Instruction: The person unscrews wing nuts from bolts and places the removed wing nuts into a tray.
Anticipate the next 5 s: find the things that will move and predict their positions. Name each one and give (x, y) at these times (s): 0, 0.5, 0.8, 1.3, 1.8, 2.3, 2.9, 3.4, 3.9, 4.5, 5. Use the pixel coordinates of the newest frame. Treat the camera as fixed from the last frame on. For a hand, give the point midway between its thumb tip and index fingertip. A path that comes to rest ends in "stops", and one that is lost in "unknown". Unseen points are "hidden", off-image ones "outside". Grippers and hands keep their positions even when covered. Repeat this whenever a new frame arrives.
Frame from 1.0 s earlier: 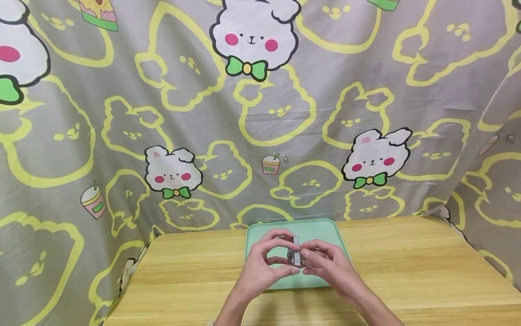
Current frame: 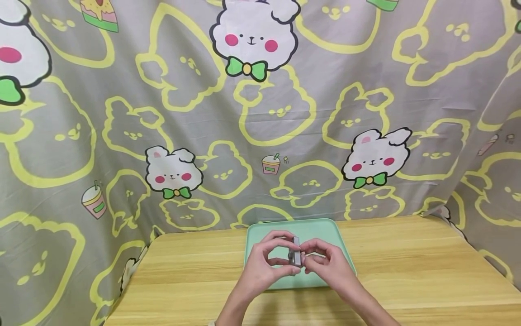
left hand: (301, 262) (298, 258) (297, 256) (296, 255) (294, 253) (300, 259) (302, 261) (303, 263) (302, 261) (298, 256) (297, 257)

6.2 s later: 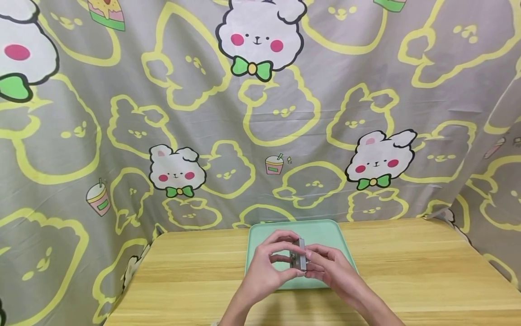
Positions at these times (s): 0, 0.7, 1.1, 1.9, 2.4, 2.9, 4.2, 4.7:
gray metal bar assembly with bolt: (300, 258) (299, 260) (298, 257) (294, 253) stops
metal wing nut: (309, 260) (308, 261) (307, 258) (302, 254) (300, 253) (305, 258) stops
left hand: (307, 265) (307, 266) (303, 263) (297, 255) (295, 254) (303, 263) (303, 262) (299, 257)
right hand: (303, 253) (302, 258) (302, 259) (303, 264) (301, 258) (303, 249) (303, 256) (301, 261)

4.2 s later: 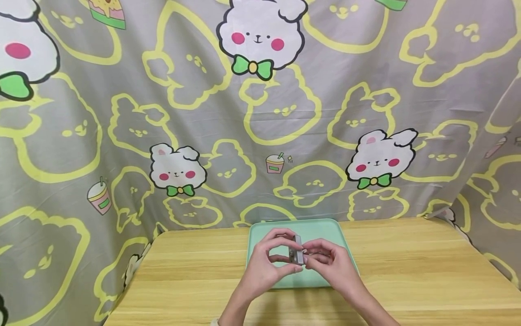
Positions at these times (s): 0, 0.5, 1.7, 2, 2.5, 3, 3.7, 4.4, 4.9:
left hand: (304, 261) (299, 256) (297, 255) (302, 260) (305, 262) (305, 262) (302, 259) (298, 254) (295, 252)

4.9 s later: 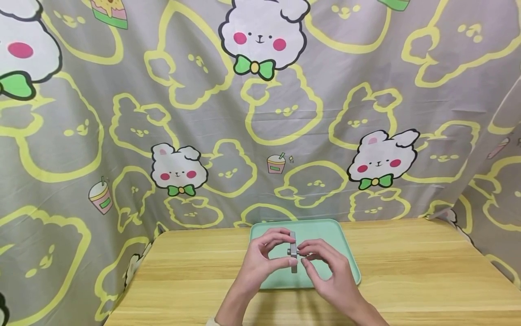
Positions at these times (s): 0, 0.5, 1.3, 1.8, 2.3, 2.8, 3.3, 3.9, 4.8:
left hand: (296, 253) (304, 261) (307, 265) (304, 262) (300, 257) (299, 255) (296, 253) (303, 262) (305, 263)
right hand: (302, 260) (304, 250) (303, 258) (303, 259) (302, 261) (304, 262) (303, 254) (305, 250) (305, 255)

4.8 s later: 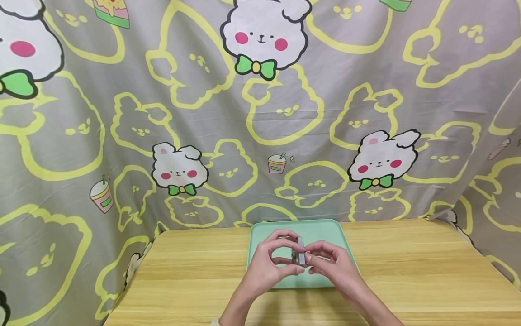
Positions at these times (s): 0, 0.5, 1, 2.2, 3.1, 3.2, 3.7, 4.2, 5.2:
left hand: (305, 263) (302, 257) (299, 253) (302, 259) (305, 262) (305, 262) (300, 257) (298, 255) (302, 261)

